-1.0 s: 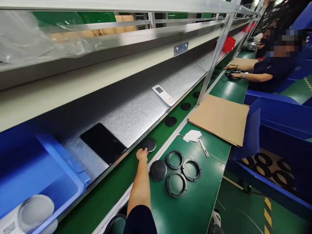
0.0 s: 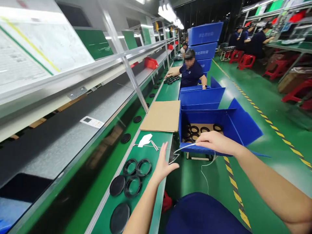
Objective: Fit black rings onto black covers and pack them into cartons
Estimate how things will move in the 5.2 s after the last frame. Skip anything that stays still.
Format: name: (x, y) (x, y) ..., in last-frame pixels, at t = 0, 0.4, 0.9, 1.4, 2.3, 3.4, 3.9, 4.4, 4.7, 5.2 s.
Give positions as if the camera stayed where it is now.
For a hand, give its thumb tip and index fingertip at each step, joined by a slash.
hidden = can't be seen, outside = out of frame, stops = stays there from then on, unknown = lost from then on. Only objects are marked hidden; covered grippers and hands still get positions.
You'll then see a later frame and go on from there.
white cable: (188, 147) (245, 153) (208, 129) (211, 149) (203, 136) (196, 140) (202, 152) (201, 161) (182, 139) (182, 142)
left hand: (178, 164)/(167, 143) (234, 139)/(230, 145) (209, 102)/(213, 112) (227, 157)/(215, 142) (213, 148)/(205, 140) (205, 146)/(198, 146) (204, 158)/(201, 160) (192, 158)/(191, 161) (180, 145)/(183, 145) (179, 147)/(181, 149)
right hand: (197, 144)/(196, 147) (225, 125)/(219, 125) (217, 169)/(203, 153) (207, 143)/(203, 140) (215, 128)/(211, 132) (216, 134)/(213, 140) (204, 132)/(206, 138) (199, 152)/(202, 158) (196, 148)/(200, 153) (193, 156)/(196, 161)

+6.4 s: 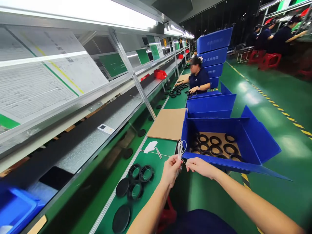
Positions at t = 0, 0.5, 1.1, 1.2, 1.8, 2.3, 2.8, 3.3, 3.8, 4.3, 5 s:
white cable: (180, 153) (185, 157) (177, 154) (177, 154) (176, 153) (181, 154) (179, 155) (180, 156) (181, 158) (181, 155) (181, 162)
left hand: (182, 160)/(181, 157) (187, 165)/(185, 159) (179, 157)/(178, 160) (180, 157)/(179, 160) (179, 157)/(178, 155) (183, 160)/(184, 157) (181, 160)/(181, 158) (181, 162)/(182, 159) (182, 164)/(183, 159) (185, 168)/(185, 160) (183, 167)/(184, 165)
right hand: (187, 164)/(189, 172) (188, 162)/(188, 170) (191, 160)/(191, 164) (188, 163)/(190, 167) (187, 163)/(187, 168) (185, 168)/(181, 169) (184, 166)/(180, 168) (183, 165)/(181, 168) (183, 165)/(182, 162) (185, 164)/(181, 166) (185, 166)/(184, 168)

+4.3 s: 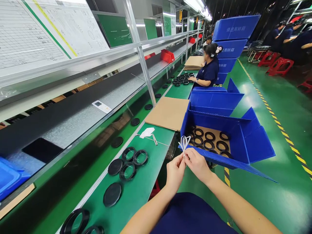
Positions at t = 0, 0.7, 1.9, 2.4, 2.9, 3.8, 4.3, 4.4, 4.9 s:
white cable: (184, 147) (183, 153) (183, 156) (183, 154) (180, 153) (180, 154) (182, 154) stops
left hand: (187, 160)/(187, 152) (186, 159)/(186, 157) (185, 168)/(185, 162) (183, 163)/(182, 161) (181, 158)/(179, 159) (181, 160)/(180, 162) (185, 166)/(183, 158) (185, 166)/(183, 158) (183, 162)/(182, 162)
right hand: (187, 156)/(183, 157) (187, 158)/(186, 160) (185, 161)/(185, 163) (184, 161)/(183, 162) (183, 162)/(180, 160) (181, 166)/(180, 168) (185, 161)/(179, 162) (185, 162)/(179, 162) (184, 161)/(182, 162)

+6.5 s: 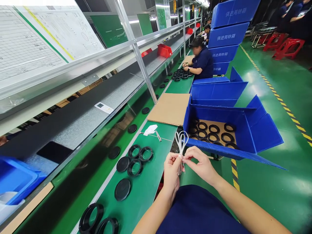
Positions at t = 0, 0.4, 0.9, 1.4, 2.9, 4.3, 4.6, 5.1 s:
white cable: (181, 150) (180, 149) (181, 150) (181, 148) (179, 156) hidden hidden hidden
left hand: (182, 155)/(180, 158) (181, 155)/(179, 157) (182, 157)/(180, 159) (182, 156)/(179, 156) (181, 158)/(178, 157) (156, 178)/(157, 181) (144, 181)/(144, 182) (126, 200)/(130, 204)
right hand: (185, 160)/(184, 161) (183, 162)/(184, 165) (183, 165)/(184, 163) (182, 160)/(184, 163) (184, 153)/(180, 156) unknown

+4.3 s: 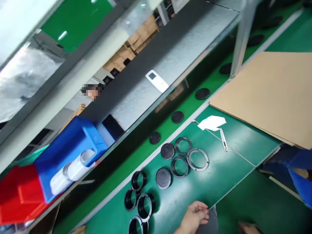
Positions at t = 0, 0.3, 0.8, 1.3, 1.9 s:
round black cover: (155, 138) (155, 138) (155, 138) (145, 150) (162, 179)
left hand: (209, 210)/(207, 209) (190, 199)/(189, 197) (166, 203)/(168, 204) (152, 211)/(158, 208) (143, 177)/(156, 163)

